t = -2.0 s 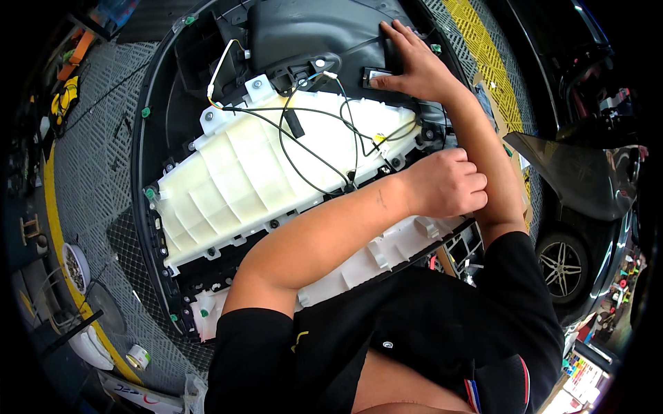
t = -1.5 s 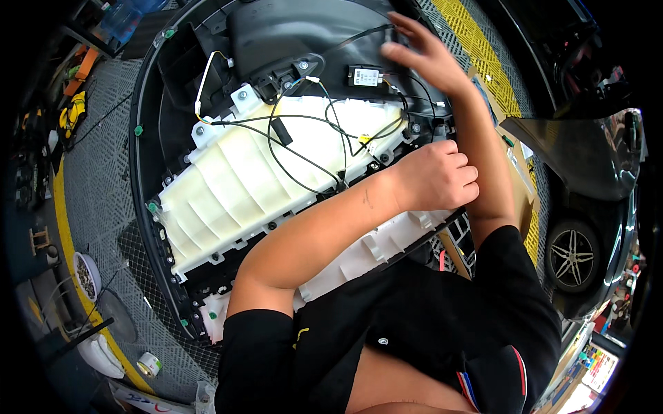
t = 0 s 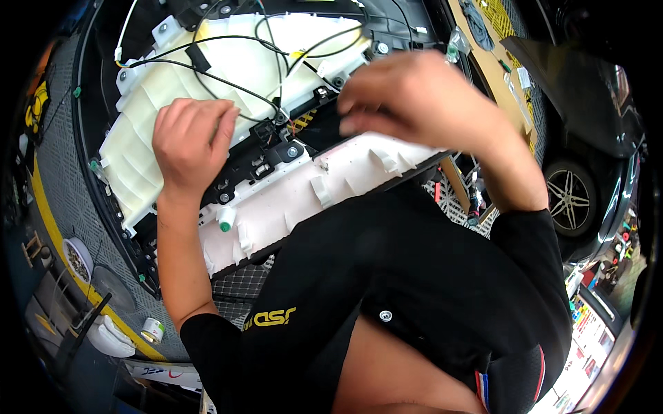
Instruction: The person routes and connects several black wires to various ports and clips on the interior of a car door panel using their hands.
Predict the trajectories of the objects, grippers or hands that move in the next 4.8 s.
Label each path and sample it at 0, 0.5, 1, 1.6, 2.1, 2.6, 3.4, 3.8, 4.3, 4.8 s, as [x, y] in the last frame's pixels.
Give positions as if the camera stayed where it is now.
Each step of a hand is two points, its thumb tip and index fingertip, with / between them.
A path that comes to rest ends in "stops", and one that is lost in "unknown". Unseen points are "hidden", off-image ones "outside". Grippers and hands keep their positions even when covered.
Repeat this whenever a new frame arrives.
long looped black cable: [223, 79] [223, 79] [223, 79] [248, 69] [248, 75] [248, 65] [291, 58] [306, 31] [369, 13] [324, 71]
left hand: [231, 108]/[226, 102] [237, 104]/[232, 96] [257, 112]/[256, 89] [249, 104]/[259, 90] [246, 103]/[252, 82] [287, 116]/[281, 79] [286, 117]/[286, 87] [288, 116]/[294, 95] [290, 121]/[295, 97] [289, 117]/[299, 102]
right hand: [359, 112]/[359, 93] [396, 111]/[382, 85] outside [427, 31]/[414, 12] [335, 25]/[302, 13] outside unknown

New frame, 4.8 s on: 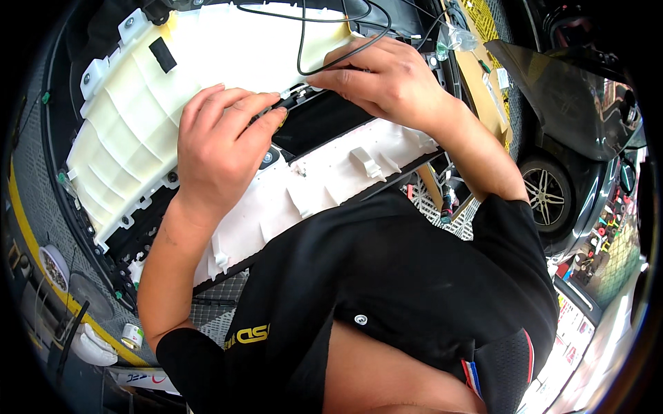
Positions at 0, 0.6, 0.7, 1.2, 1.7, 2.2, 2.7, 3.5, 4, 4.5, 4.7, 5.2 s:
long looped black cable: [304, 72] [284, 71] [277, 76] [289, 77] [303, 83] [298, 94] [292, 95] [294, 100] stops
thin black wire with yellow tag: hidden [293, 98] [289, 102] [287, 101] [301, 97] [302, 100] [301, 102] [304, 104] [337, 90] [353, 90] [353, 91] [337, 97]
left hand: [264, 124]/[276, 109] [269, 128]/[277, 115] [270, 130]/[278, 118] [274, 123]/[267, 115] [275, 106]/[276, 102] stops
right hand: [336, 87]/[319, 79] [316, 87]/[312, 79] [311, 88]/[312, 80] [321, 90]/[305, 80] [327, 94]/[314, 85] [325, 100]/[311, 90] [318, 98]/[318, 91] [313, 104]/[327, 91] [360, 92]/[365, 89] [385, 86]/[388, 72] [380, 90]/[381, 71] [343, 119]/[330, 106]

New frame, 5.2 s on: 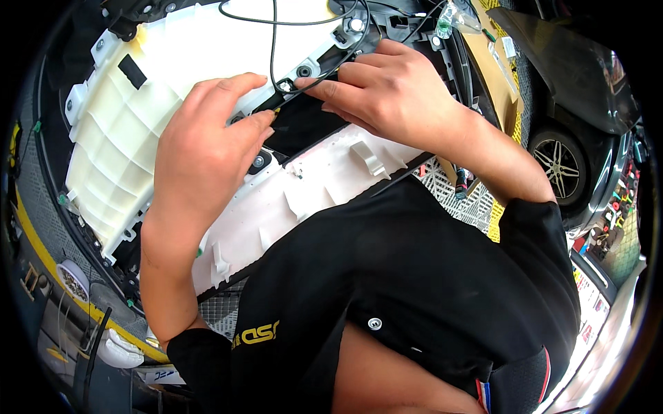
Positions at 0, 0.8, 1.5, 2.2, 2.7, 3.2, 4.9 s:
thin black wire with yellow tag: [326, 79] [345, 72] [339, 58] [337, 65] [340, 69] [330, 73] [317, 80]
left hand: [257, 129]/[262, 107] [206, 150]/[209, 135] [213, 145]/[212, 131] [212, 155]/[211, 134] [196, 154]/[207, 130] [224, 141]/[224, 130] [233, 156]/[225, 158]
right hand: [337, 101]/[320, 89] [309, 137]/[294, 125] [264, 136]/[280, 120] [291, 130]/[264, 122] [259, 139]/[268, 129] [281, 152]/[264, 141] [337, 83]/[331, 69]

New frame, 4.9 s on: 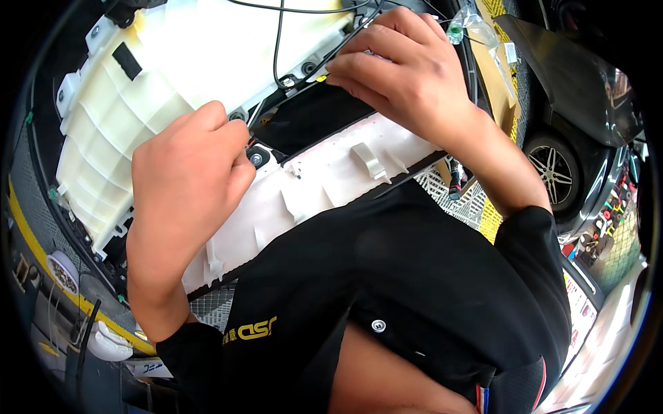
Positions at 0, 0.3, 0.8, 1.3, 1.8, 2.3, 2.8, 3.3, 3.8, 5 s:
thin black wire with yellow tag: [322, 78] [235, 124] [231, 139] [222, 132] [215, 127] [210, 124] [303, 84] [333, 74] [329, 72] [323, 71]
left hand: [230, 153]/[222, 155] [217, 161]/[209, 160] [198, 153]/[191, 142] [210, 145]/[196, 136] [197, 136]/[191, 131] [196, 131]/[193, 126] [202, 134]/[197, 125] [217, 126]/[207, 119] [213, 126]/[211, 118] [198, 125]/[205, 115]
right hand: [343, 81]/[338, 67] [272, 120]/[267, 110] [250, 122]/[242, 112] [240, 115]/[230, 107] [239, 127]/[233, 112] [232, 121]/[232, 110] [326, 80]/[311, 65] [360, 77]/[358, 62] [352, 73]/[350, 63] [363, 65]/[360, 57]

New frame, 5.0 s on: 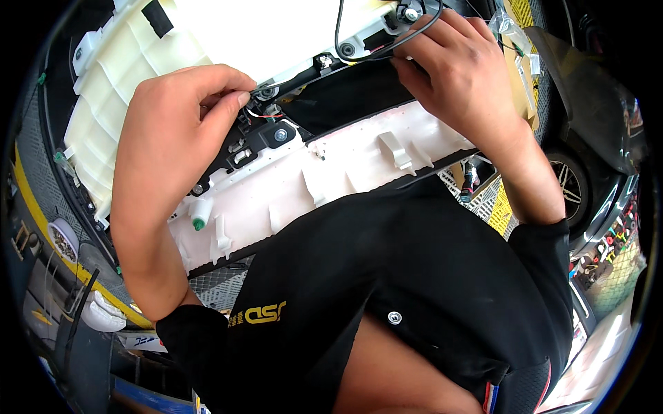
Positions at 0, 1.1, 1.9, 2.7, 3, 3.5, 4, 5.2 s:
long looped black cable: [344, 59] [344, 59] [344, 59] outside outside outside outside outside
thin black wire with yellow tag: [368, 58] [384, 50] [388, 48] [400, 40] [387, 45] hidden hidden hidden
small clear plastic bag: [511, 30] [511, 30] [511, 30] [511, 30] [511, 30] [504, 30] [499, 30] [577, 73]
left hand: [230, 96]/[238, 87] [266, 90]/[244, 98] [321, 88]/[338, 68] [358, 41]/[369, 35] [352, 26]/outside [355, 33]/outside [362, 28]/outside [369, 30]/outside
right hand: [406, 59]/[405, 50] [405, 57]/[422, 44] [415, 42]/[420, 35] [414, 34]/[423, 24] [413, 30]/[425, 20] [470, 16]/outside [506, 38]/[500, 18] [576, 77]/[590, 70]

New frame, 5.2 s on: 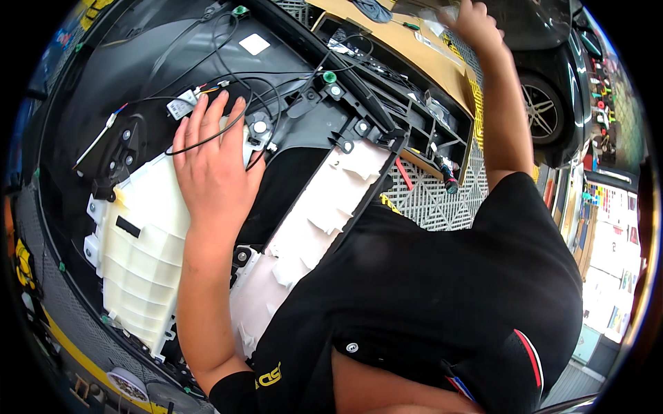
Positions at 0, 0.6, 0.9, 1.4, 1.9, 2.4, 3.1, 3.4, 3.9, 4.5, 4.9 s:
long looped black cable: [207, 140] [161, 136] [200, 112] [227, 44] [200, 84] [254, 62] [252, 100] [241, 66] [218, 70] [222, 83] [213, 91]
black cable with white plug: hidden hidden hidden hidden hidden hidden hidden [247, 89] [283, 141] [333, 212] [293, 178]
left hand: [254, 147]/[247, 100] [155, 139]/[156, 121] [179, 131]/[181, 114] [214, 136]/[206, 131] [173, 132]/[165, 112] [195, 144]/[202, 120] [202, 128]/[218, 121] [149, 130]/[172, 125] [180, 129]/[174, 109] [209, 127]/[206, 114] [211, 125]/[209, 112]
right hand: [448, 18]/outside [299, 89]/[285, 80] [259, 141]/[229, 115] outside/[292, 17] [304, 15]/[274, 29] [302, 66]/[302, 53] [290, 112]/[310, 87] outside/[366, 3] [404, 89]/[385, 76] [357, 152]/[350, 146] [374, 143]/[371, 138]

